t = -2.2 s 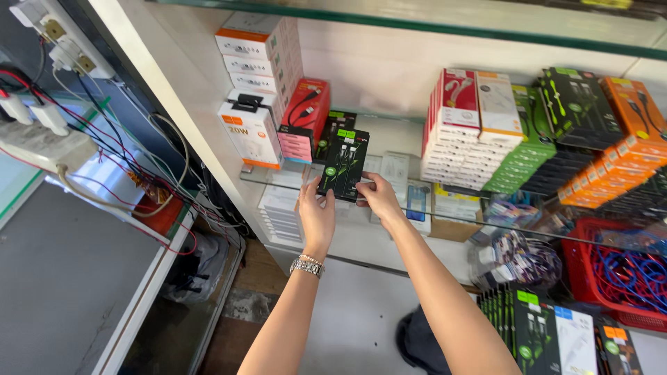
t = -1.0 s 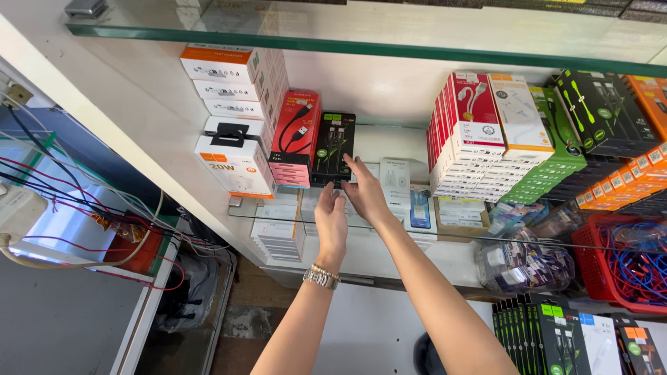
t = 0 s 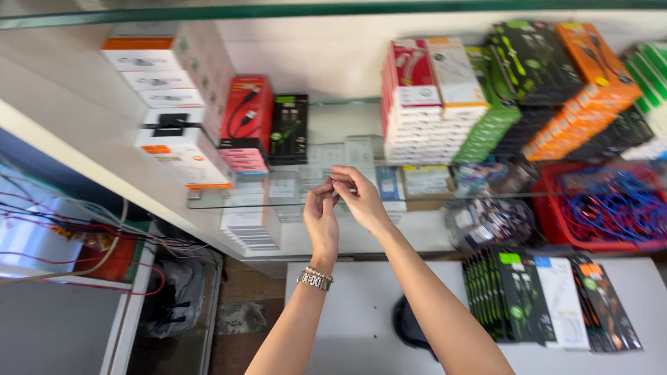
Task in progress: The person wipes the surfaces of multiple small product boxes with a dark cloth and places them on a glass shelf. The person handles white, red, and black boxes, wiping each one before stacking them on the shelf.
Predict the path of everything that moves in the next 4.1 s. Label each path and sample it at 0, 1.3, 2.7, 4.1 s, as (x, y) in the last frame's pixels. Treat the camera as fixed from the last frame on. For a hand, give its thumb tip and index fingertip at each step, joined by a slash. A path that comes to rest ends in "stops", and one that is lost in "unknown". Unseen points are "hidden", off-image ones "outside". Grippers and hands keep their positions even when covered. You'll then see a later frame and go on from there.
black and green cable box: (523, 297) (447, 279) (409, 283) (377, 249)
dark gray cloth: (413, 324) (413, 324) (422, 271) (421, 324)
left hand: (329, 195)/(332, 186) (451, 270)/(444, 261) (408, 280)/(408, 270) (361, 281)/(355, 269)
right hand: (337, 185)/(333, 170) (485, 294)/(487, 271) (451, 292)/(459, 273) (399, 285)/(392, 268)

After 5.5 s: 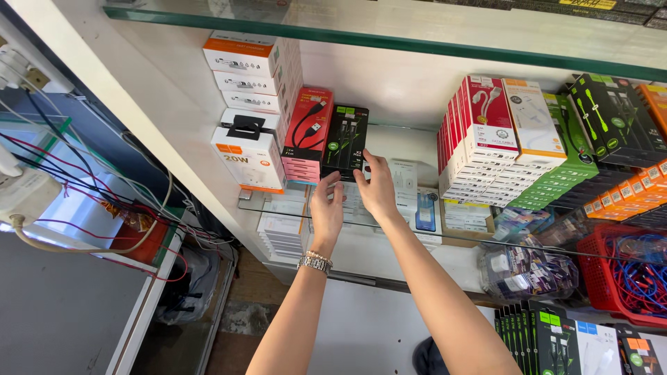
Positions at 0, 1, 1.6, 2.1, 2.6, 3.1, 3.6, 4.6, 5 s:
black and green cable box: (345, 141) (342, 125) stops
black and green cable box: (558, 346) (558, 346) (558, 346) (557, 349) (596, 366) outside (483, 357) outside outside
dark gray cloth: (429, 358) (440, 361) (461, 320) (532, 336) (537, 322) (505, 288) (476, 310) (546, 340) (523, 319)
left hand: (339, 183)/(336, 174) (442, 316)/(431, 301) (458, 307)/(450, 296) (558, 351)/(525, 331) (577, 357)/(550, 334) (510, 364)/(508, 339) (442, 321)/(434, 298) (542, 357)/(522, 334) (536, 340)/(534, 328)
right hand: (355, 171)/(365, 149) (445, 348)/(450, 316) (527, 365)/(533, 349) outside/(601, 366) outside/(612, 356) (553, 339)/(569, 317) (515, 342)/(512, 327) outside/(596, 369) outside/(594, 363)

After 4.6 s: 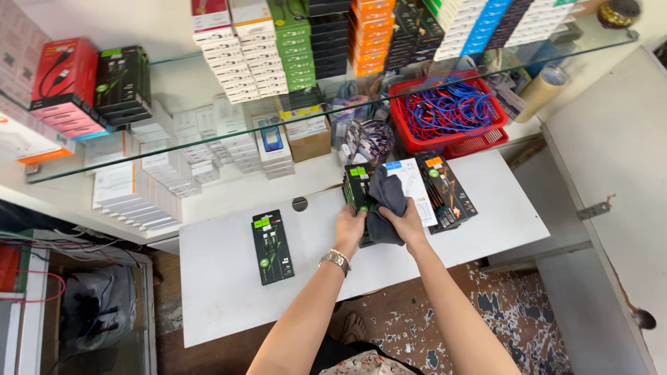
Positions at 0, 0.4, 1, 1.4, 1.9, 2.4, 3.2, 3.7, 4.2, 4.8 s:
black and green cable box: (362, 196) (343, 188) (317, 209) (311, 202) (252, 209) (268, 247) stops
black and green cable box: hidden hidden (359, 219) (359, 219) (359, 219) (359, 219) (362, 202) (321, 191) (292, 216) (287, 218)
dark gray cloth: (387, 204) (355, 194) (347, 169) (344, 183) (325, 202) (318, 202) (375, 209) (336, 187) (316, 168) (334, 167)
left hand: (363, 212)/(352, 204) (342, 198)/(346, 192) (317, 219)/(318, 192) (305, 209)/(306, 196) (254, 212)/(254, 205) (265, 250)/(246, 240) (356, 207)/(347, 204) (319, 187)/(323, 185) (308, 208)/(303, 185) (300, 209)/(291, 185)
right hand: (381, 209)/(395, 201) (349, 216)/(368, 191) (339, 174)/(347, 157) (335, 180)/(332, 176) (320, 207)/(328, 194) (312, 206)/(320, 193) (372, 221)/(386, 204) (333, 198)/(349, 175) (312, 168)/(319, 153) (328, 168)/(333, 157)

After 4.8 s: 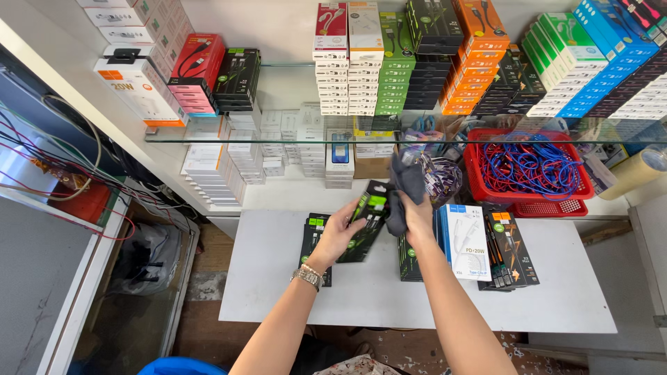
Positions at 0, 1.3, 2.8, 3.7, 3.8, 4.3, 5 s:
black and green cable box: (366, 222) (312, 226) (321, 245) (321, 245) (321, 245) (321, 245) hidden
black and green cable box: (412, 250) (412, 250) (402, 210) (375, 198) (360, 193) (342, 191) (313, 234)
dark gray cloth: (404, 191) (359, 227) (430, 226) (402, 190) (399, 208) (369, 200) (374, 242)
left hand: (365, 219)/(363, 196) (311, 219)/(301, 201) (405, 221)/(400, 212) (372, 214)/(372, 198) (357, 205)/(358, 193) (336, 199)/(343, 197) (305, 219)/(299, 209)
right hand: (400, 190)/(406, 182) (358, 220)/(355, 224) (430, 234)/(438, 224) (401, 190)/(405, 185) (398, 202)/(407, 196) (371, 213)/(388, 191) (324, 248)/(328, 235)

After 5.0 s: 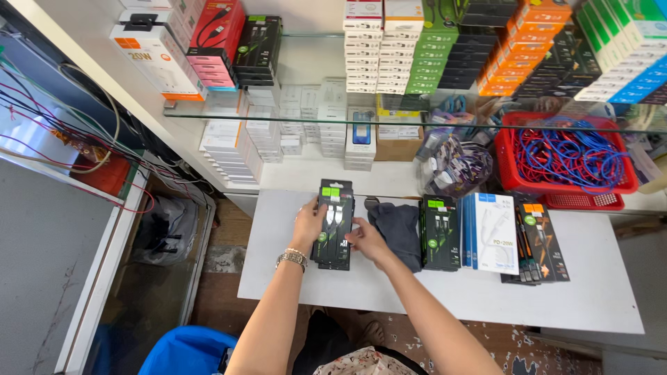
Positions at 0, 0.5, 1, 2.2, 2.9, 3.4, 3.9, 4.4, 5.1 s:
black and green cable box: (335, 222) (335, 225) (352, 236) (352, 236) (352, 236) (352, 236) (352, 236) (352, 236) hidden
black and green cable box: (441, 232) (441, 232) (441, 232) (422, 200) (418, 207) (410, 194) (382, 204) (349, 213) (340, 228)
dark gray cloth: (397, 232) (397, 232) (390, 228) (438, 218) (441, 190) (432, 215) (437, 197) (397, 241) (391, 237)
left hand: (326, 205)/(319, 194) (327, 213)/(323, 220) (354, 206)/(342, 190) (414, 203)/(432, 207) (414, 221)/(416, 196) (412, 198)/(412, 184) (372, 195)/(376, 192) (347, 208)/(334, 198) (340, 214)/(320, 198)
right hand: (345, 236)/(349, 222) (343, 236)/(360, 233) (385, 247)/(401, 209) (430, 242)/(451, 218) (438, 190)/(447, 183) (434, 203)/(439, 195) (438, 199)/(449, 195) (373, 229)/(370, 213) (388, 257)/(397, 222)

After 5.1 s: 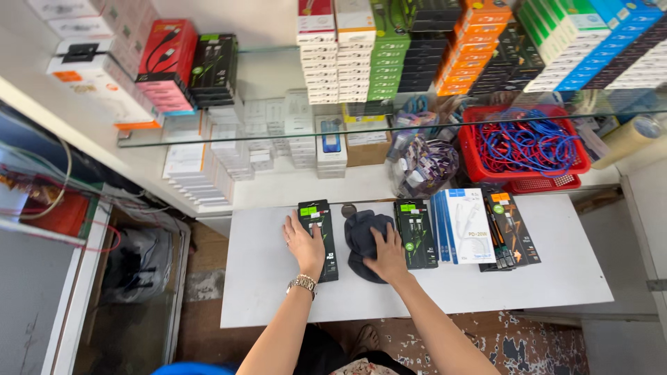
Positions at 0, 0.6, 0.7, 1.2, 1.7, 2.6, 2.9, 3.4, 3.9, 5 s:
black and green cable box: (416, 233) (416, 233) (417, 238) (402, 210) (407, 216) (375, 208) (354, 203) (325, 222) (320, 237) (314, 238)
black and green cable box: hidden hidden hidden (424, 240) (424, 240) (424, 240) (424, 240) (424, 240) (424, 240) (408, 237)
dark gray cloth: (368, 242) (423, 221) (422, 223) (428, 212) (446, 196) (415, 216) (389, 208) (381, 241) (384, 236) (418, 249)
left hand: (315, 226)/(293, 212) (395, 229)/(385, 220) (406, 238)/(400, 236) (401, 200)/(404, 204) (408, 215)/(406, 200) (372, 204)/(374, 193) (351, 198)/(352, 189) (319, 213)/(304, 200) (316, 225)/(288, 209) (398, 241)/(397, 238)
right hand: (368, 262)/(373, 226) (431, 242)/(439, 226) (427, 247)/(434, 230) (438, 237)/(441, 215) (440, 199)/(459, 187) (413, 198)/(416, 193) (390, 225)/(405, 208) (349, 230)/(348, 216) (348, 230)/(352, 215) (424, 250)/(426, 237)

